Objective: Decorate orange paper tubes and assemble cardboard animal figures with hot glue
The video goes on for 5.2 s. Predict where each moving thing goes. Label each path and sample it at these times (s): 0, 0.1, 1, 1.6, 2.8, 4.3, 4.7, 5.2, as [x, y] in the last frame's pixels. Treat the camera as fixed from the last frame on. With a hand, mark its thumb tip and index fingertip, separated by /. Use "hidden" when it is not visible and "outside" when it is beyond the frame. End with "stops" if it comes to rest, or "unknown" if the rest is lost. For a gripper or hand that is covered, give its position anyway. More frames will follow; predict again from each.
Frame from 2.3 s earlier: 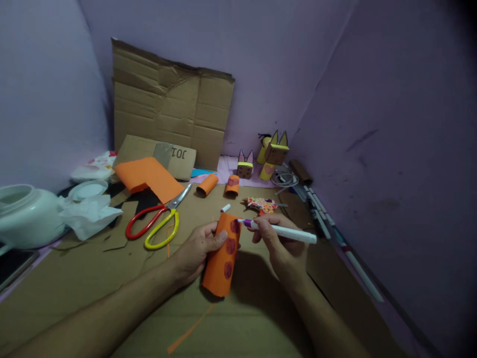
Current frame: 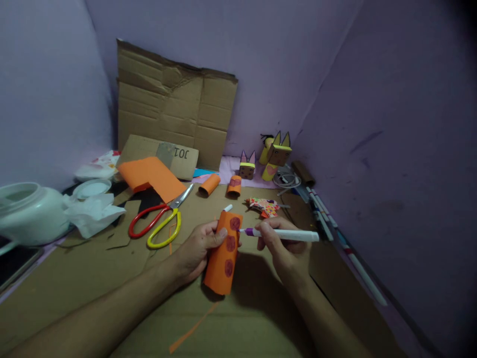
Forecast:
long orange paper tube with purple spots: [223, 254] [223, 254] [225, 257] [224, 255] [221, 252] [220, 254] [234, 248] [224, 239]
white marker with purple tip: [279, 234] [279, 235] [276, 234] [281, 231] [272, 235] [256, 217] [271, 217] [275, 216]
left hand: [236, 232]/[234, 233] [236, 231]/[235, 233] [237, 235]/[239, 234] [237, 235]/[237, 235] [230, 227]/[232, 223] [231, 233]/[231, 214] [239, 255]/[238, 236] [234, 247]/[231, 233]
right hand: [261, 224]/[256, 236] [260, 225]/[255, 237] [258, 225]/[253, 233] [262, 220]/[257, 227] [254, 227]/[249, 236] [240, 219]/[241, 206] [251, 214]/[258, 206] [264, 208]/[259, 207]

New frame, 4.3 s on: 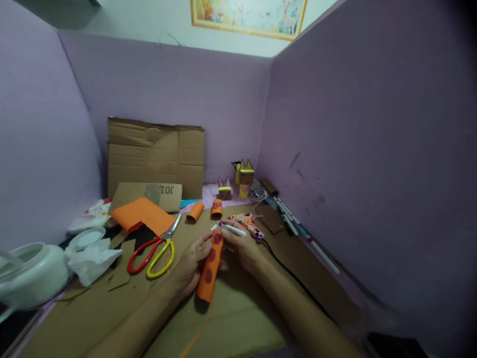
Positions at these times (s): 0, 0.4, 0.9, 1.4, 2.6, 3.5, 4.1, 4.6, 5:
long orange paper tube with purple spots: [211, 266] [222, 258] [213, 252] stops
white marker with purple tip: [233, 229] [243, 226] [246, 224] [242, 231] stops
left hand: [217, 245]/[216, 232] [225, 261]/[225, 249] [220, 255]/[218, 247] stops
right hand: [220, 232]/[222, 224] [229, 227]/[234, 220] [236, 220]/[235, 221] [229, 227]/[230, 223] [237, 226]/[235, 228] stops

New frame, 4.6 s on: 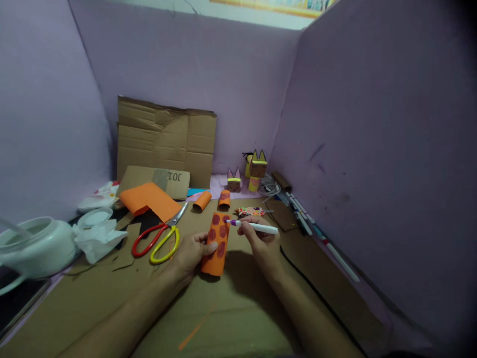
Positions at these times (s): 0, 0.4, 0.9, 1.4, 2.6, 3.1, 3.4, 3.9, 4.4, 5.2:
right hand: [242, 221]/[241, 223] [244, 221]/[242, 221] [246, 221]/[244, 224] [240, 225]/[239, 228] [240, 225]/[239, 230] [238, 227]/[237, 228] [240, 225]/[237, 227] [241, 225]/[241, 230] [240, 226]/[239, 227] [243, 227]/[242, 233]

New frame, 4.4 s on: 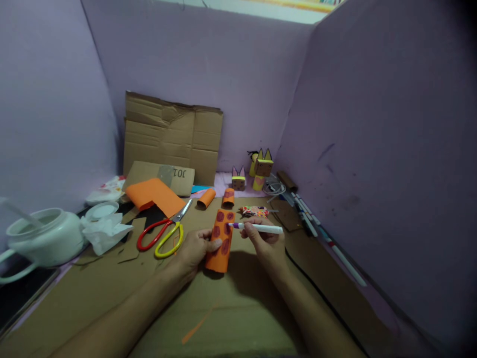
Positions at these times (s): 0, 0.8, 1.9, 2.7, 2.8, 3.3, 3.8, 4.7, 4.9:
white marker with purple tip: [256, 228] [257, 230] [255, 232] [253, 237] [253, 237] [256, 231] [254, 231] [251, 237] [251, 237]
left hand: [230, 242]/[226, 235] [225, 239]/[225, 234] [224, 238]/[223, 233] [221, 237]/[224, 232] [221, 237]/[224, 233] [222, 237]/[224, 232] stops
right hand: [245, 224]/[244, 225] [248, 225]/[247, 231] [243, 228]/[243, 232] [241, 233]/[242, 240] [240, 234]/[241, 242] [246, 226]/[245, 229] [242, 228]/[242, 232] [238, 233]/[238, 240] [236, 234]/[238, 241]

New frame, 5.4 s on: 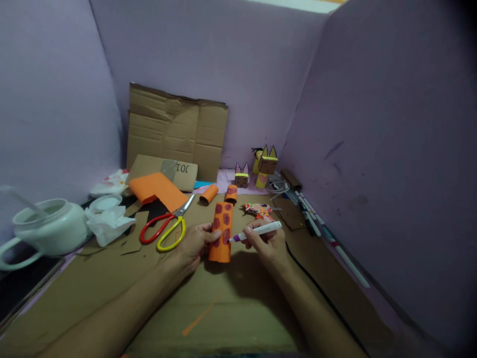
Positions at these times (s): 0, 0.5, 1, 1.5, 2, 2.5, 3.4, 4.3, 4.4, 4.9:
long orange paper tube with purple spots: [221, 233] [221, 233] [222, 233] [221, 233] [222, 233] [221, 232] [220, 231] [221, 231] [221, 229] [215, 219]
white marker with purple tip: [256, 233] [255, 232] [254, 232] [256, 231] [258, 228] [257, 231] [255, 232] [272, 219] [268, 218] [265, 221]
left hand: [226, 233]/[226, 229] [225, 234]/[226, 229] [226, 234]/[226, 229] [223, 233]/[226, 228] [223, 233]/[226, 228] [225, 232]/[226, 228] [225, 232]/[225, 227] [225, 231]/[225, 226] [226, 231]/[226, 223] [219, 222]/[216, 216]
right hand: [244, 227]/[245, 234] [242, 228]/[243, 235] [243, 228]/[243, 236] [245, 226]/[244, 232] [246, 225]/[246, 230] [245, 226]/[243, 233] [243, 227]/[243, 235] [262, 212]/[258, 210] [257, 212]/[254, 208] [255, 217]/[250, 213]

